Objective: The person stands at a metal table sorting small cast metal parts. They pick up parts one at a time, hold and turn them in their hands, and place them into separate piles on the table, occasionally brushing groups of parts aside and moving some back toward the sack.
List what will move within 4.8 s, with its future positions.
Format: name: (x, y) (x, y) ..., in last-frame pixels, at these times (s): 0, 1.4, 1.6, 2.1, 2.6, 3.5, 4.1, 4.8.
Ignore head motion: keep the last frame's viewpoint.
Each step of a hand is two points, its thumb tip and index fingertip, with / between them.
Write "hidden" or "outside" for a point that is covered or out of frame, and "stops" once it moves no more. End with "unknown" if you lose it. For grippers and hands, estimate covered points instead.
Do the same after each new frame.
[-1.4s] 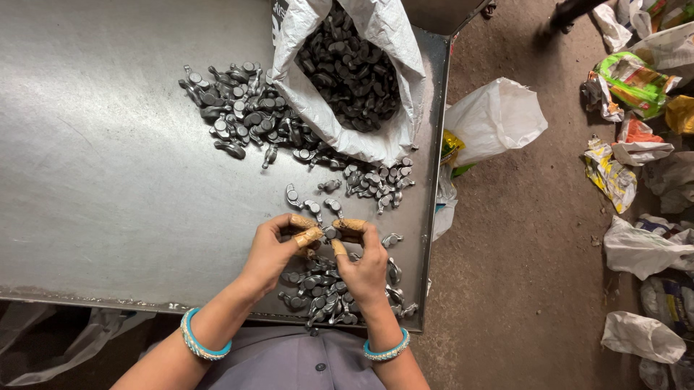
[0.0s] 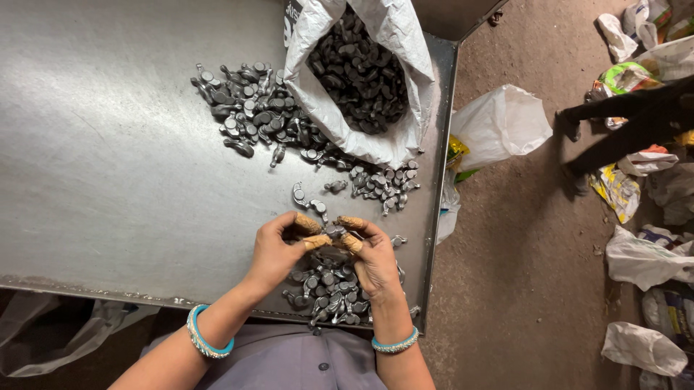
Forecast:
small cast metal part: (335, 231) (301, 225) hidden hidden hidden hidden hidden hidden
small cast metal part: (319, 207) (344, 224) (340, 230) (285, 233) hidden hidden hidden hidden
small cast metal part: (299, 195) (299, 195) (299, 195) (314, 196) (318, 218) hidden hidden hidden
small cast metal part: (336, 186) (336, 186) (336, 186) (336, 186) (336, 186) (335, 189) (348, 216) hidden
handful of cast metal parts: hidden hidden hidden hidden (295, 240) (287, 242) (288, 239) (325, 215)
left hand: (321, 239)/(317, 228) (330, 226)/(329, 219) (328, 224)/(328, 224) (295, 204)/(302, 209) (312, 212)/(316, 216) (302, 199)/(313, 222) (300, 200)/(312, 219) (325, 173)/(351, 196)
right hand: (348, 236)/(345, 221) (356, 228)/(356, 214) (353, 232)/(351, 218) (318, 214)/(326, 193) (337, 225)/(339, 213) (337, 199)/(340, 181) (356, 219)/(353, 210) (385, 202)/(406, 178)

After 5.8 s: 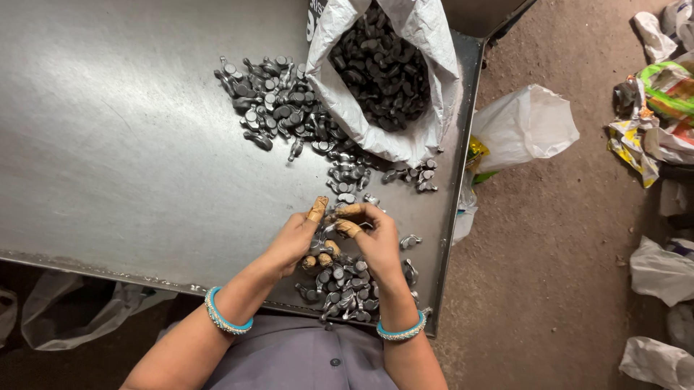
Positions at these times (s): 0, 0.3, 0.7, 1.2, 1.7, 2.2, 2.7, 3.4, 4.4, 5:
handful of cast metal parts: (321, 241) (323, 240) (327, 242) (343, 204) hidden hidden hidden hidden hidden hidden
small cast metal part: hidden hidden hidden hidden (350, 204) (336, 220) (347, 230) hidden hidden hidden
small cast metal part: (372, 200) (372, 200) (372, 200) (372, 200) (372, 200) (372, 200) (372, 200) (374, 204) (322, 246) hidden
small cast metal part: hidden hidden hidden hidden hidden (344, 198) (344, 198) (344, 198) (344, 198) (350, 228)
left hand: (323, 204)/(329, 215) (326, 204)/(341, 226) (333, 208)/(346, 219) (356, 164)/(358, 194) (389, 144)/(387, 124) (324, 231)/(327, 208) (333, 224)/(335, 225) (342, 230)/(337, 222) (332, 214)/(340, 229) (315, 217)/(319, 191)
right hand: (345, 224)/(341, 211) (354, 228)/(352, 217) (352, 235)/(352, 219) (366, 258)/(372, 248) (356, 217)/(366, 200) (345, 226)/(351, 212) (359, 233)/(359, 221) (364, 207)/(366, 195) (351, 230)/(347, 225) (351, 238)/(348, 222)

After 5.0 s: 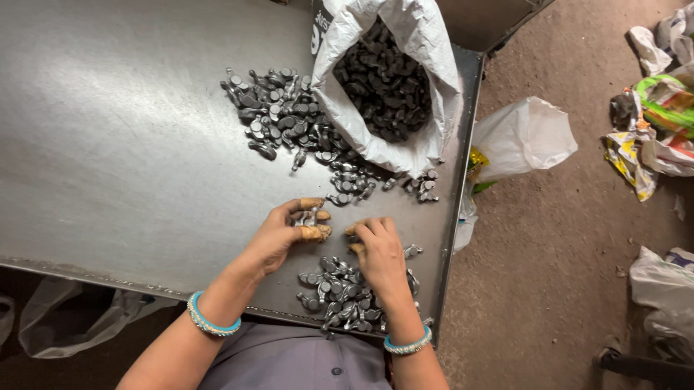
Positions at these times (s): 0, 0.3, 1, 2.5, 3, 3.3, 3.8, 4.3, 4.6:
small cast metal part: hidden hidden hidden (353, 227) (399, 237) (395, 244) (385, 237) (382, 243) (378, 241)
small cast metal part: hidden hidden hidden hidden (346, 193) (331, 211) (335, 204) stops
handful of cast metal parts: (307, 219) (307, 225) (320, 232) hidden hidden hidden (309, 228) (299, 230) (299, 231)
left hand: (320, 227)/(324, 201) (316, 240)/(321, 200) (347, 240)/(345, 229) (356, 197)/(360, 172) (351, 203)/(361, 183) (340, 223)/(346, 202) (334, 230)/(339, 221) (321, 230)/(328, 223) (321, 232)/(328, 226)
right hand: (355, 247)/(352, 231) (362, 241)/(359, 232) (373, 237)/(372, 225) (360, 237)/(365, 223) (409, 248)/(390, 230) (401, 252)/(388, 233) (399, 241)/(377, 228) (394, 241)/(370, 237) (400, 237)/(368, 235)

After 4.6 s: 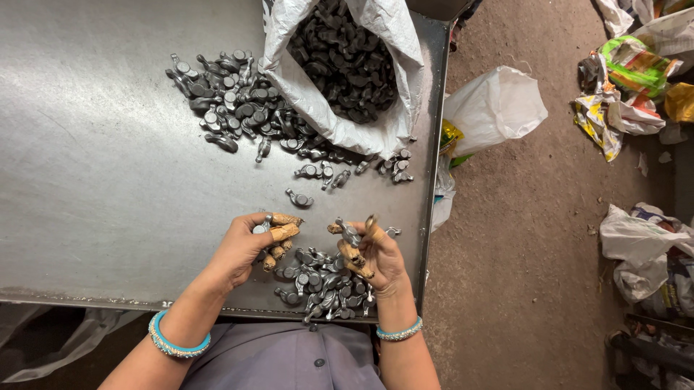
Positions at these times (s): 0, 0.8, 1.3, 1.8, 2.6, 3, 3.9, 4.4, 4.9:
small cast metal part: (299, 199) (299, 199) (302, 200) (335, 218) hidden hidden hidden hidden hidden
handful of cast metal parts: (264, 231) (266, 232) (255, 235) (252, 236) (278, 247) (339, 95) hidden hidden hidden
left hand: (287, 229)/(295, 221) (290, 224)/(300, 223) (254, 186)/(281, 209) (253, 188)/(281, 208) (284, 197)/(311, 214) (301, 27)/(337, 64) (320, 229)/(322, 216) (313, 233)/(315, 217) (239, 313)/(233, 286)
right hand: (371, 227)/(338, 228) (362, 232)/(337, 237) (300, 213)/(305, 192) (343, 218)/(331, 207) (321, 199)/(323, 184) (323, 185)/(325, 173) (347, 226)/(344, 214) (337, 233)/(342, 212) (276, 265)/(274, 236)

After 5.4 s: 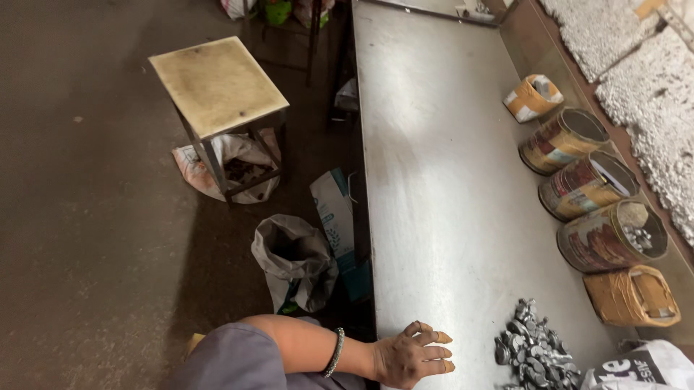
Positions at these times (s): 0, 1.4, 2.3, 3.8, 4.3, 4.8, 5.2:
pile of cast metal parts: hidden outside outside (395, 261) (390, 272) (375, 240) (375, 240)
pile of cast metal parts: (534, 352) (534, 352) (534, 352) (534, 352) (534, 352) (549, 345) (521, 379)
left hand: (441, 373)/(460, 368) outside outside (465, 293)/(442, 277) (488, 275)/(450, 251) (554, 319)/(622, 313) (544, 368)/(600, 367)
right hand: (398, 340)/(416, 323) outside outside (399, 347)/(432, 343) (425, 286)/(442, 274) (538, 324)/(589, 318) (522, 385)/(561, 364)

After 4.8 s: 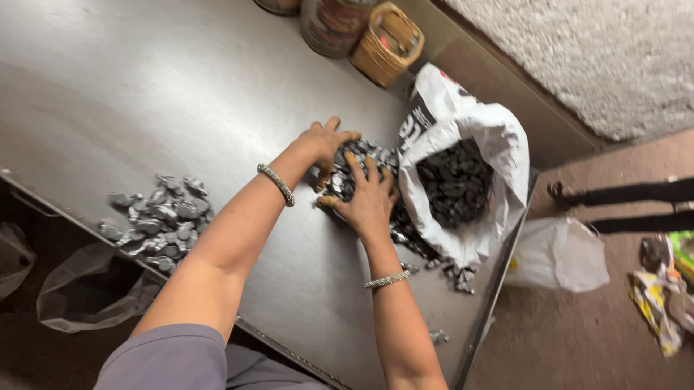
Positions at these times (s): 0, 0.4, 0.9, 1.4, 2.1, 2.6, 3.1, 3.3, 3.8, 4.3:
pile of cast metal parts: (356, 175) (356, 230) (386, 291) (397, 291) stops
small cast metal part: hidden hidden (372, 339) (365, 357) (406, 359) (401, 358) (347, 321) (350, 323) (357, 329) (364, 335)
small cast metal part: hidden hidden hidden (389, 337) (389, 337) (389, 337) (389, 337) (393, 334) (405, 356) (385, 330)
left hand: (321, 191)/(365, 123) (345, 241)/(380, 191) (351, 323)/(367, 274) (356, 317)/(374, 276) (368, 305)/(372, 276) (385, 328)/(388, 327) (367, 329)/(363, 323) (361, 331)/(347, 313) (374, 305)/(365, 292) (378, 303)/(384, 324)
right hand: (318, 203)/(347, 154) (345, 264)/(356, 219) (379, 345)/(388, 322) (356, 373)/(371, 350) (417, 365)/(407, 349) (408, 363)/(406, 346) (386, 348)/(412, 337) (381, 336)/(410, 333) (419, 361)/(411, 343) (397, 336)/(405, 322)

